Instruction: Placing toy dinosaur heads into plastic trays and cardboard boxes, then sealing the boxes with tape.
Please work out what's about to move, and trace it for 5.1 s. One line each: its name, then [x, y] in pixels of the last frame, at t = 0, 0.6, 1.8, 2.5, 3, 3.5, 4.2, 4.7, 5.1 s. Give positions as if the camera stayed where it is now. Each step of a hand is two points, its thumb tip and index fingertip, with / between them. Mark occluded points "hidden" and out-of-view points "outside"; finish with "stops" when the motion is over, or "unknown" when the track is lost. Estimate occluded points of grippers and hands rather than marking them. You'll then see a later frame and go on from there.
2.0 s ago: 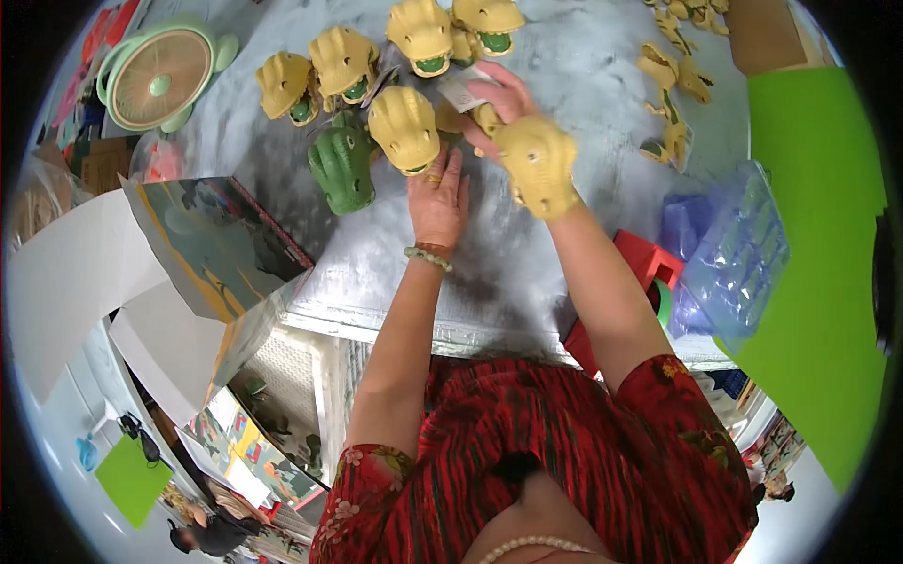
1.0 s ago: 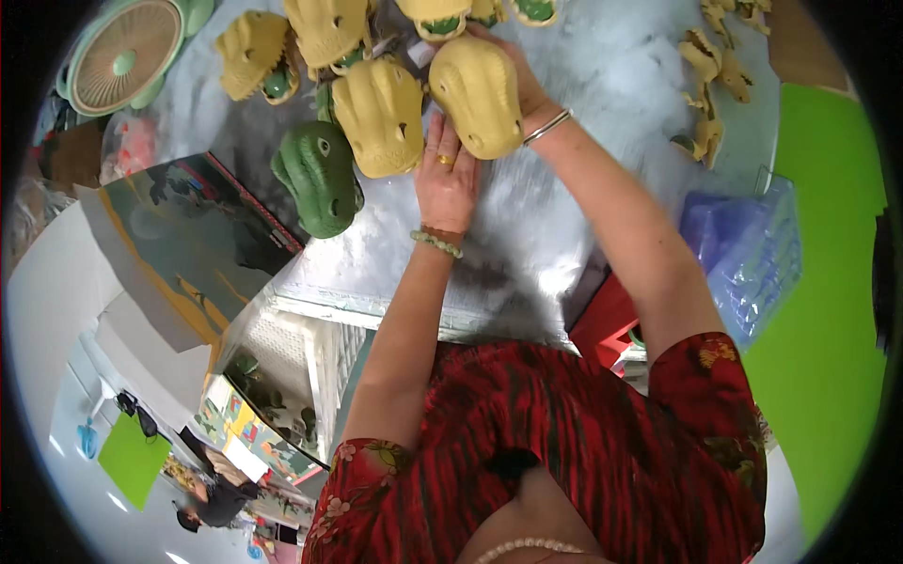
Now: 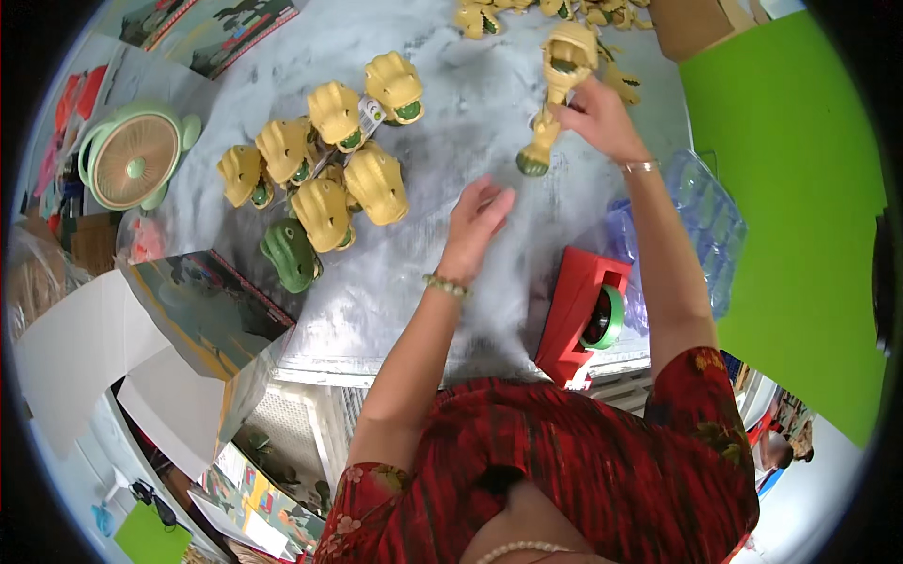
yellow toy dinosaur head: [559, 85] [558, 254] [516, 177] [483, 189] [494, 183] [475, 156] [467, 142] [433, 163] [433, 163]
dinosaur-print cardboard box: [190, 338] [190, 338] [190, 338] [190, 338] [190, 338] [190, 338] [190, 338] [190, 348] [210, 331]
left hand: [503, 200]/[494, 182] [497, 240]/[507, 207] [447, 191]/[433, 170] [437, 213]/[441, 186] [441, 218]/[439, 193] [448, 228]/[444, 202] [408, 274]/[407, 254] [171, 428]/[139, 438] [191, 394]/[183, 373]
right hand: [553, 115]/[555, 93] [532, 251]/[491, 154] [463, 204]/[441, 172] [431, 155]/[412, 141] [423, 137]/[404, 126] [424, 157]/[400, 143] [480, 149]/[461, 98] [177, 333]/[161, 263] [224, 286]/[216, 261]

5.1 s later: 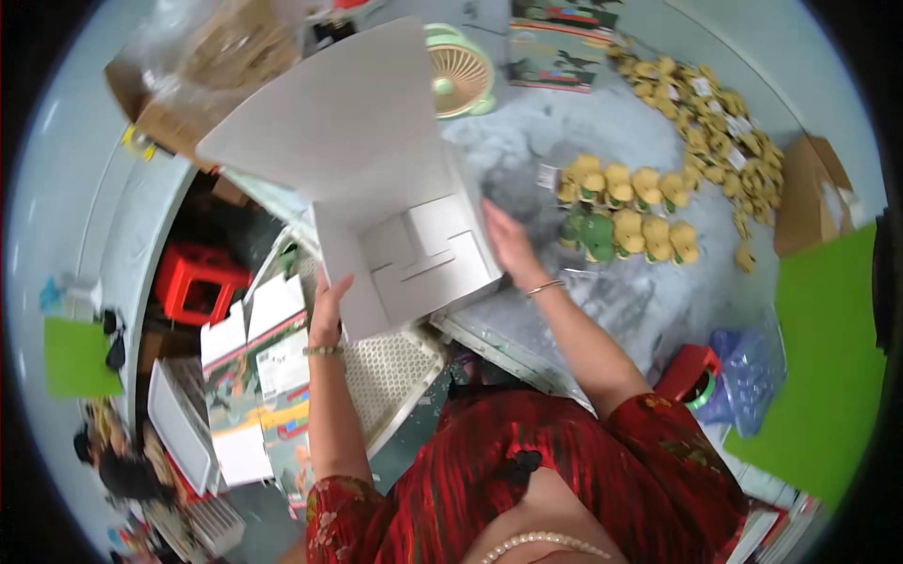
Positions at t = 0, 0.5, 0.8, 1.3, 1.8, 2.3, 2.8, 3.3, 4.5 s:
yellow toy dinosaur head: [656, 237] [656, 237] [656, 237] [649, 241] [635, 267] [676, 237] [808, 289] [460, 308] [499, 275]
yellow toy dinosaur head: [683, 241] [683, 241] [683, 241] [676, 244] [667, 269] [701, 245] [815, 284] [593, 332] [566, 261]
plastic tray of toy dinosaur heads: [629, 211] [629, 211] [629, 211] [622, 215] [607, 239] [653, 212] [767, 225] [375, 220] [431, 226]
left hand: [347, 277]/[342, 257] [542, 353]/[551, 334] [502, 204]/[500, 194] [536, 228]/[533, 217] [536, 231]/[537, 226] [565, 214]/[569, 208] [590, 159]/[577, 102] [236, 219]/[250, 185] [314, 218]/[329, 202]
right hand: [485, 222]/[482, 203] [629, 294]/[623, 295] [686, 238]/[682, 230] [651, 222]/[638, 211] [633, 254]/[629, 247] [663, 234]/[658, 222] [756, 191]/[728, 158] [537, 107]/[489, 139] [523, 136]/[489, 133]

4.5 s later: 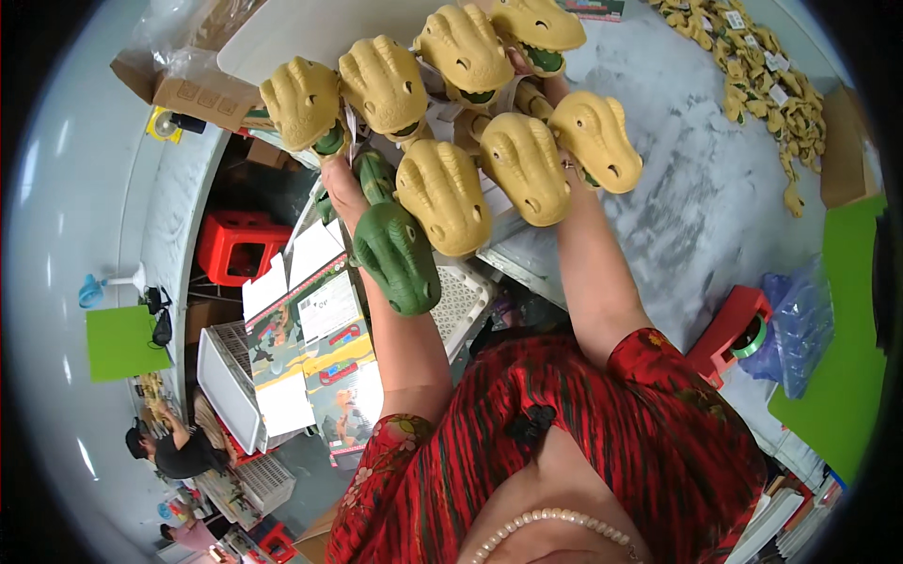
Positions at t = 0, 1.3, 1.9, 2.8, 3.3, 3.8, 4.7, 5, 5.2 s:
yellow toy dinosaur head: [523, 166] [519, 165] [536, 161] [546, 175] [554, 186] [545, 219] [539, 188] [527, 199] [532, 203]
yellow toy dinosaur head: [594, 138] [576, 129] [590, 125] [577, 126] [576, 134] [569, 177] [556, 143] [548, 154] [553, 157]
plastic tray of toy dinosaur heads: [451, 134] [459, 139] [473, 138] [487, 150] [500, 163] [500, 195] [491, 171] [482, 180] [483, 182]
left hand: [336, 151]/[352, 136] [377, 156]/[391, 144] [387, 162]/[392, 142] [395, 166]/[405, 161] [424, 159]/[417, 146] [423, 185]/[402, 164] [425, 158]/[419, 140] [422, 170]/[412, 153] [427, 179]/[419, 162]
right hand: [549, 57]/[512, 57] [553, 70]/[527, 64] [527, 103]/[523, 53] [525, 109]/[517, 88] [530, 123]/[517, 85] [514, 106]/[507, 97] [505, 107]/[497, 88] [502, 73]/[467, 56] [489, 93]/[467, 74]

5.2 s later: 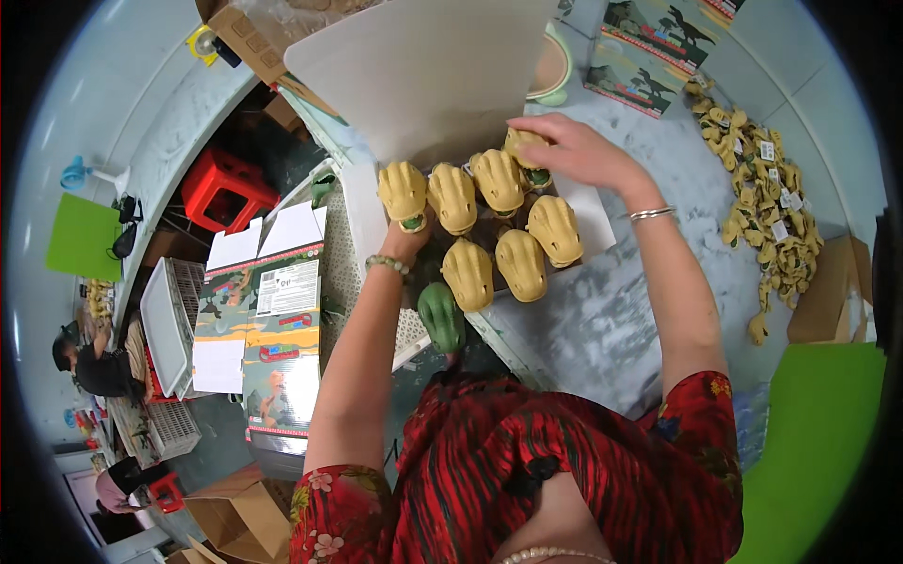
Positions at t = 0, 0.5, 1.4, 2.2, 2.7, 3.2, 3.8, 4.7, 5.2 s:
yellow toy dinosaur head: [555, 230] [552, 230] [535, 234] [536, 258] [536, 258] [536, 258] hidden hidden hidden
dinosaur-print cardboard box: [477, 211] [477, 211] [477, 211] [477, 211] [471, 228] [475, 225] [472, 223] [464, 184] [470, 198]
left hand: [429, 201]/[428, 182] [410, 175]/[383, 134] [452, 191]/[436, 160] [397, 217]/[355, 177] [454, 229]/[412, 192] [402, 194]/[376, 154] [462, 333]/[453, 256] [447, 272]/[450, 234] [420, 280]/[407, 240]
right hand: [524, 153]/[511, 125] [510, 145]/[510, 127] [498, 160]/[504, 144] [578, 181]/[602, 149] [498, 228]/[533, 177] [517, 150]/[533, 116] [539, 302]/[527, 232] [531, 256]/[518, 204] [564, 241]/[555, 198]

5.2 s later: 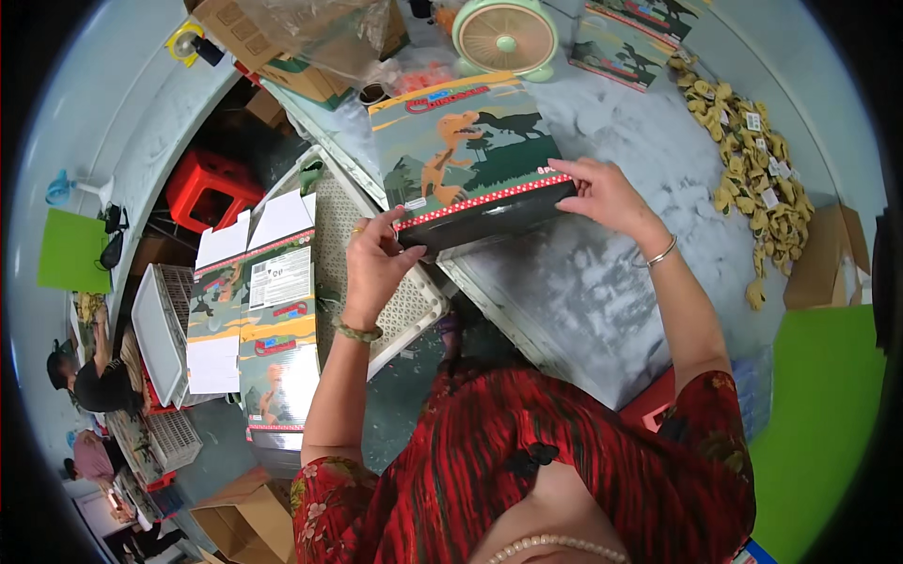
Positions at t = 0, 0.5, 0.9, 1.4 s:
left hand: [418, 254]/[403, 214] [406, 233]/[391, 200] [411, 238]/[403, 207] [456, 241]/[460, 186]
right hand: [562, 206]/[551, 164] [562, 194]/[554, 160] [559, 199]/[556, 175] [547, 213]/[537, 181]

